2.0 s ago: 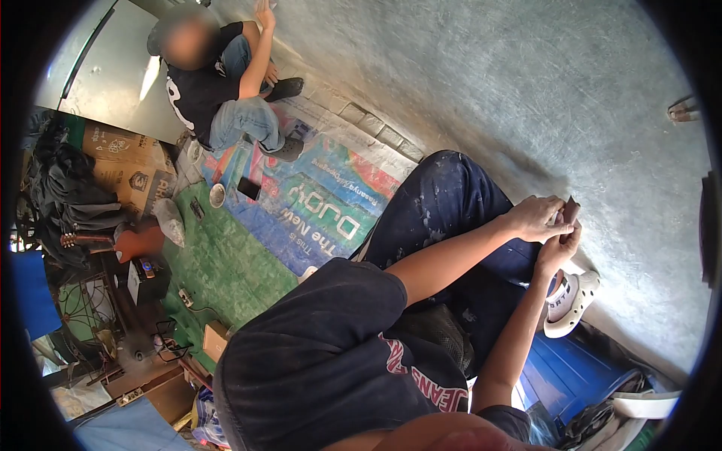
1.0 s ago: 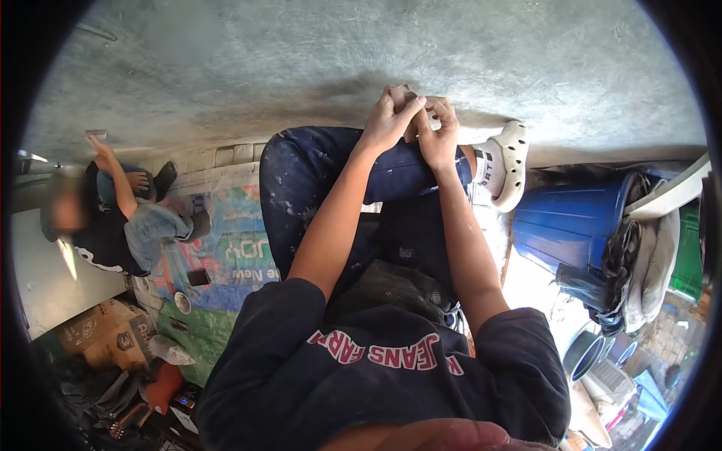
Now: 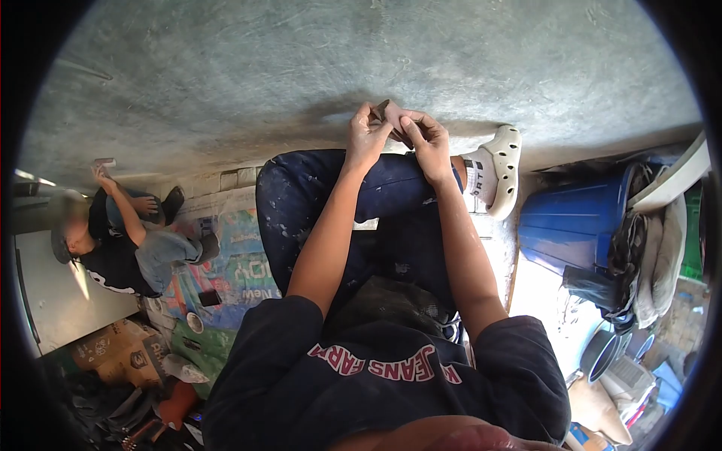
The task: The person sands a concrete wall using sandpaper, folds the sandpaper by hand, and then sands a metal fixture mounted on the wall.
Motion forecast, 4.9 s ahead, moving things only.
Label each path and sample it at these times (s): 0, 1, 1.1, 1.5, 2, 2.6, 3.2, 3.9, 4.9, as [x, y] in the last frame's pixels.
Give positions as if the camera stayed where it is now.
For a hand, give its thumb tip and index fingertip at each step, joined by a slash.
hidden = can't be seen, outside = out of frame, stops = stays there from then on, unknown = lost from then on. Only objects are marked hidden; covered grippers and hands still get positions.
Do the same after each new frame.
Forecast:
brown sandpaper piece: [391, 115] [407, 113] [417, 109] [423, 87] [415, 78] [418, 78] [403, 117] [391, 128] [397, 113]
left hand: [395, 115]/[387, 115] [396, 111]/[385, 94] [390, 107]/[367, 87] [387, 107]/[351, 87] [389, 111]/[363, 90] [389, 112]/[377, 97] [387, 91]/[382, 93] unknown
right hand: [404, 119]/[398, 115] [404, 121]/[413, 114] [413, 118]/[425, 110] [423, 85]/[423, 82] [408, 80]/[417, 74] [418, 80]/[416, 71] [391, 117]/[395, 116] [383, 127]/[388, 130] [402, 109]/[390, 113]

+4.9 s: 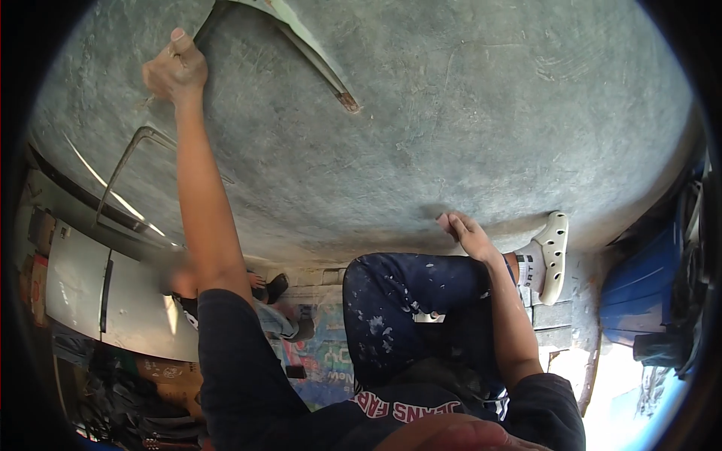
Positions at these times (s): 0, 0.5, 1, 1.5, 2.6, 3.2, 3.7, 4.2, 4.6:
brown sandpaper piece: [446, 222] [325, 24] [342, 7] [374, 51] hidden [347, 27] outside outside [314, 12]
metal bracket swivel arm: [201, 36] [201, 39] hidden hidden [213, 24] [212, 28] [211, 33] [207, 35] [202, 43]
left hand: [177, 30]/[186, 52] [186, 24]/[190, 52] [186, 23]/[182, 60] [186, 24]/[181, 60] [198, 20]/[197, 40] [195, 21]/[196, 37] [193, 23]/[204, 42] [188, 26]/[198, 54] [179, 30]/[192, 55]
right hand: [447, 219]/[441, 223] [334, 49]/[329, 42] [361, 52]/[339, 45] [396, 95]/[351, 76] [366, 16]/outside [361, 53]/[326, 46] outside [362, 1]/[345, 1] [343, 34]/[330, 20]

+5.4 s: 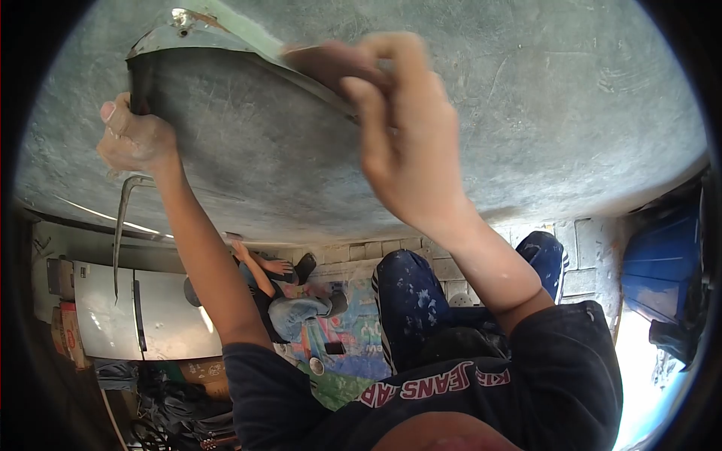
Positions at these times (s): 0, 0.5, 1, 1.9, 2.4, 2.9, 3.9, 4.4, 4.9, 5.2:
brown sandpaper piece: [329, 65] [298, 54] [327, 73] [513, 227] [539, 249] [530, 281] [520, 293] [509, 302] [411, 314] [408, 336]
metal bracket swivel arm: [140, 99] [138, 102] [136, 105] [155, 78] [102, 258] [95, 365] hidden [98, 338] stops
left hand: [103, 102]/[148, 103] [101, 102]/[147, 105] [98, 106]/[145, 102] [123, 85]/[143, 113] unknown
right hand: [369, 86]/[370, 64] [337, 77]/[334, 55] [352, 97]/[345, 76] [522, 236]/[524, 226] [548, 263]/[553, 248] [537, 290]/[544, 274] [529, 294]/[536, 274] [515, 301]/[525, 265] [432, 312]/[453, 272] [433, 328]/[451, 290]

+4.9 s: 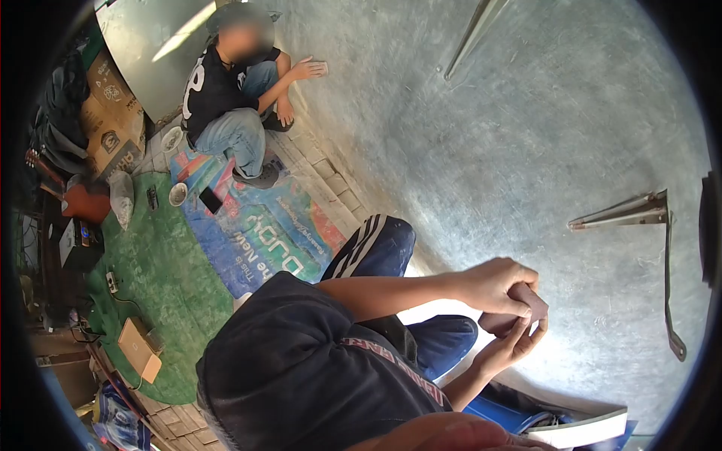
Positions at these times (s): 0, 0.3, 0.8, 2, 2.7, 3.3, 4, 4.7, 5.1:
brown sandpaper piece: [519, 309] [515, 319] [495, 334] [520, 356] [605, 283] [636, 230] [628, 230] [588, 244] [603, 242]
metal bracket swivel arm: [668, 282] [668, 282] [668, 282] hidden [637, 128] [637, 130] [641, 139] [635, 128] [630, 121]
left hand: [526, 313]/[523, 299] [524, 311]/[519, 302] [517, 332]/[517, 318] [687, 250]/[692, 219] [644, 103]/[610, 74] [646, 106]/[610, 88] [651, 113]/[615, 97] [642, 106]/[608, 87] [639, 104]/[608, 81]
right hand: [530, 318]/[542, 310] [534, 326]/[544, 317] [528, 333]/[526, 322] [528, 367]/[531, 354] [612, 290]/[607, 276] [635, 240]/[637, 228] [624, 243]/[630, 233] [591, 250]/[595, 242] [605, 249]/[610, 240]

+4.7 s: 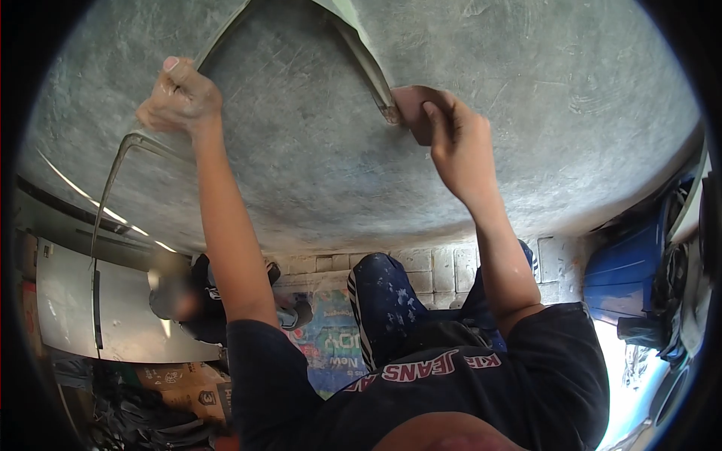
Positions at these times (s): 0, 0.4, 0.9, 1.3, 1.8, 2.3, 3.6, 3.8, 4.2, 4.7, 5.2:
brown sandpaper piece: [417, 110] [410, 90] [431, 70] [429, 97] [446, 209] [457, 254] [467, 257] [467, 257] [466, 259] [465, 258] [451, 260]
metal bracket swivel arm: [208, 52] [202, 61] [211, 50] [209, 50] [206, 51] [198, 61] [150, 152] [114, 243] [116, 273] outside outside
left hand: [171, 56]/[194, 71] [170, 61]/[189, 69] [174, 52]/[196, 67] [170, 54]/[197, 67] [164, 58]/[197, 75] [164, 60]/[189, 75] [88, 343]/[53, 276] [108, 396]/[50, 323] unknown
right hand: [428, 107]/[420, 93] [424, 88]/[413, 73] [451, 76]/[445, 59] [438, 112]/[430, 82] [456, 219]/[452, 208] [454, 248]/[456, 242] [458, 255]/[465, 244] [458, 256]/[465, 245] [460, 259]/[464, 248] [458, 258]/[462, 246] [459, 245]/[459, 237]

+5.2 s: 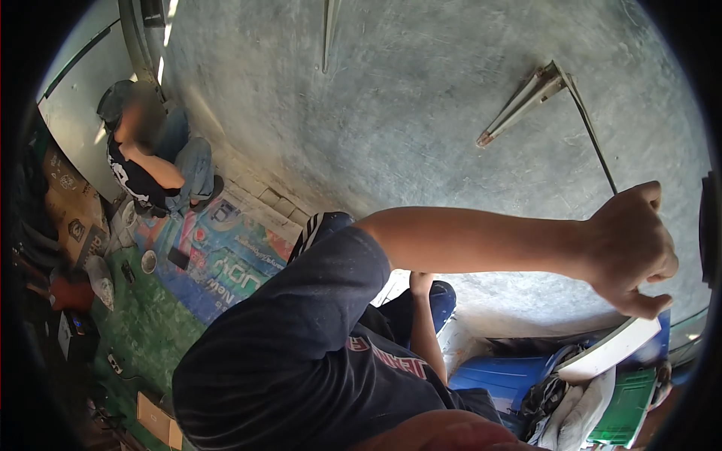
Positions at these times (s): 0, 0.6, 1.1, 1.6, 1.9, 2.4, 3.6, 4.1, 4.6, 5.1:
brown sandpaper piece: [413, 259] [435, 220] [393, 141] [514, 83] [498, 87] [499, 87] [499, 79] [490, 97] [494, 108] [500, 91]
metal bracket swivel arm: [596, 149] [570, 132] [557, 111] [599, 159] [600, 164] [601, 168] [603, 165] [613, 167] [629, 167] [613, 159]
left hand: [648, 298]/[635, 275] [445, 211]/[448, 184] [415, 143]/[404, 143] [517, 93]/[518, 84] [499, 100]/[509, 86] [498, 96]/[513, 98] [507, 98]/[503, 57] [497, 111]/[478, 64] [494, 117]/[491, 79] [510, 101]/[507, 68]
right hand: [413, 259]/[414, 255] [446, 219]/[447, 207] [475, 116]/[591, 87] [635, 220]/[607, 222] [628, 240]/[611, 233] [619, 257]/[608, 244] [618, 245]/[607, 238] [625, 246]/[608, 241] [641, 274]/[624, 250] [628, 250]/[616, 230]

